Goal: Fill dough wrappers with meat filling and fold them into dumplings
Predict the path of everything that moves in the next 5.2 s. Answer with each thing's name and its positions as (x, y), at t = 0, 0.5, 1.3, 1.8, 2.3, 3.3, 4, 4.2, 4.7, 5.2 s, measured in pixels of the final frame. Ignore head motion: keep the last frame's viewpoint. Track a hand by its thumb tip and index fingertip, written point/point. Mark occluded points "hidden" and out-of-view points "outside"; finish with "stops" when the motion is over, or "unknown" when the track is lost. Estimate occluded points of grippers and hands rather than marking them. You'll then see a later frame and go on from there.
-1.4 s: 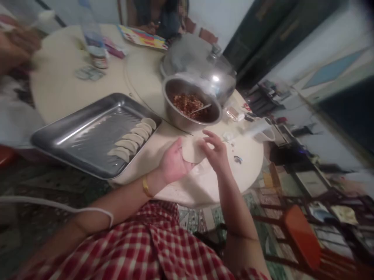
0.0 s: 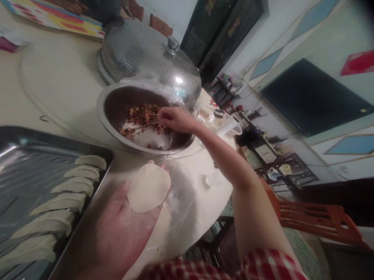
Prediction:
round dough wrapper: (149, 187) (148, 185) (146, 186) (141, 180) (141, 178) (142, 178) stops
metal spoon: (146, 125) (148, 106) (149, 103) (149, 102) (172, 103) (173, 111) (161, 163) (164, 160) (171, 161) (172, 165)
left hand: (131, 180)/(150, 161) (130, 178)/(151, 160) (130, 178)/(151, 164) (123, 178)/(143, 159) (125, 175)/(142, 159) (124, 174)/(143, 159) (123, 173)/(142, 161) (120, 173)/(141, 160) (117, 171)/(139, 159) (118, 171)/(140, 157)
right hand: (161, 120)/(159, 122) (146, 94)/(145, 103) unknown

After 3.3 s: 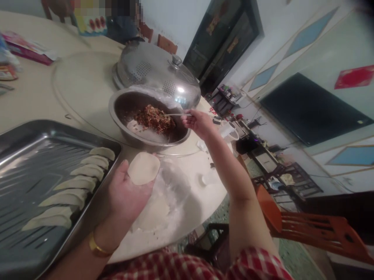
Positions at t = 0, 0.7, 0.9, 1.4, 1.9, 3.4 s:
metal spoon: (174, 114) (161, 156) (163, 155) (169, 156) (170, 159) (169, 165)
right hand: (191, 110)/(187, 114) (179, 154)/(170, 156) (185, 149)/(175, 151) (199, 155)/(189, 155) (203, 166)/(193, 164) (202, 173)/(189, 172)

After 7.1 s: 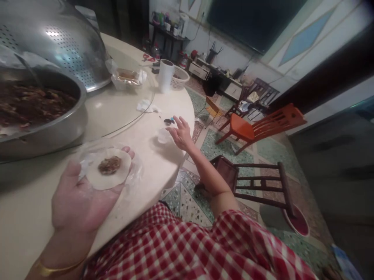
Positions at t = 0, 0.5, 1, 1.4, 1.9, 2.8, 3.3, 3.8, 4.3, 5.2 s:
round dough wrapper: (109, 168) (112, 173) (116, 186) (112, 195) (94, 188) (110, 185) (96, 187) (92, 183) (96, 182) (100, 178)
left hand: (80, 158)/(101, 142) (79, 164)/(106, 149) (77, 176)/(107, 157) (75, 177)/(112, 159) (31, 187)/(90, 158) (54, 180)/(102, 160) (22, 188)/(88, 160) (21, 185)/(88, 154) (25, 181)/(89, 154) (37, 179)/(95, 154)
right hand: (167, 129)/(165, 130) (170, 129)/(163, 126) (115, 181)/(104, 171) (98, 205)/(97, 187) (119, 233)/(93, 204) (166, 136)/(153, 133) (127, 186)/(111, 169) (141, 179)/(132, 162) (161, 129)/(161, 135) (170, 130)/(164, 129)

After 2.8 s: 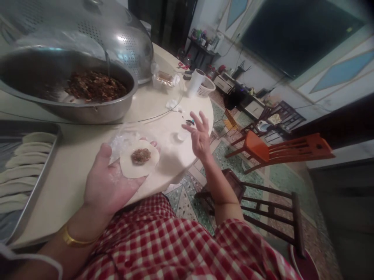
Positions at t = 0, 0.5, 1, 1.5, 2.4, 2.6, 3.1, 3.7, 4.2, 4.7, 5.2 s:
round dough wrapper: (139, 159) (130, 156) (129, 152) (130, 152) (133, 151) (133, 151) (126, 153) (122, 149) (124, 152) (124, 154) (134, 160)
left hand: (109, 140)/(136, 137) (91, 140)/(129, 134) (91, 137)/(131, 130) (94, 135)/(130, 130) (99, 137)/(133, 131) (101, 136)/(135, 130) (91, 141)/(131, 133) (82, 137)/(125, 128) (83, 137)/(123, 130) (85, 140)/(125, 132) (106, 142)/(136, 136)
right hand: (190, 131)/(178, 127) (150, 164)/(142, 146) (161, 162)/(157, 146) (184, 126)/(181, 131) (192, 128)/(185, 127) (180, 144)/(172, 138) (126, 198)/(120, 173) (135, 189)/(129, 164) (140, 176)/(137, 151) (142, 169)/(140, 145) (144, 164)/(140, 144)

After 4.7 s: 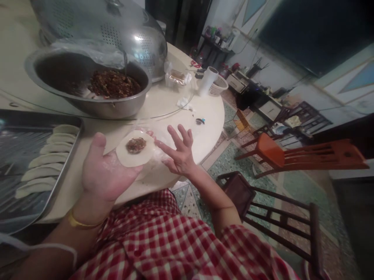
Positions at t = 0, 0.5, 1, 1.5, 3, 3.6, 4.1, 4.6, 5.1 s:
round dough wrapper: (136, 148) (145, 154) (148, 158) (150, 163) (138, 149) (148, 163) (150, 165) (150, 169) (149, 174)
left hand: (103, 132)/(137, 127) (120, 135)/(147, 132) (129, 137)/(153, 130) (134, 140)/(158, 138) (108, 131)/(144, 130) (140, 147)/(160, 142) (148, 153)/(156, 154) (162, 161)/(166, 158) (159, 167)/(160, 165)
right hand: (152, 163)/(151, 140) (154, 158)/(151, 139) (154, 155)/(151, 140) (141, 151)/(142, 148) (167, 160)/(160, 153) (154, 175)/(149, 175) (152, 179)/(146, 183) (154, 179)/(147, 185) (146, 185)/(146, 187)

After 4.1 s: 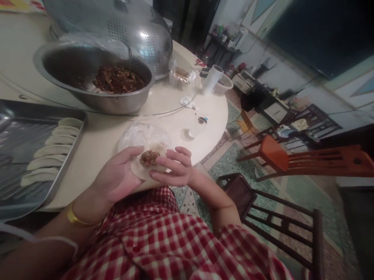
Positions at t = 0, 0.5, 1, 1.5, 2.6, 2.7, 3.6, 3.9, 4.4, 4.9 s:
round dough wrapper: (150, 161) (149, 165) (149, 170) (151, 170) (159, 166) (158, 166) (154, 165) (153, 168) (154, 166) (156, 167)
left hand: (148, 148)/(156, 150) (162, 157)/(165, 155) (158, 163)/(160, 161) (162, 161)/(163, 158) (160, 160)/(165, 162) (159, 161)/(163, 156) (158, 157)/(159, 151) (160, 162)/(163, 152) (159, 156)/(161, 152) (164, 165)/(167, 158)
right hand: (151, 175)/(145, 179) (153, 175)/(146, 181) (146, 181)/(146, 183) (147, 177)/(150, 175) (157, 167)/(158, 157) (158, 167)/(160, 158) (161, 169)/(161, 169) (157, 171)/(158, 167) (159, 173)/(160, 172) (161, 169)/(160, 168)

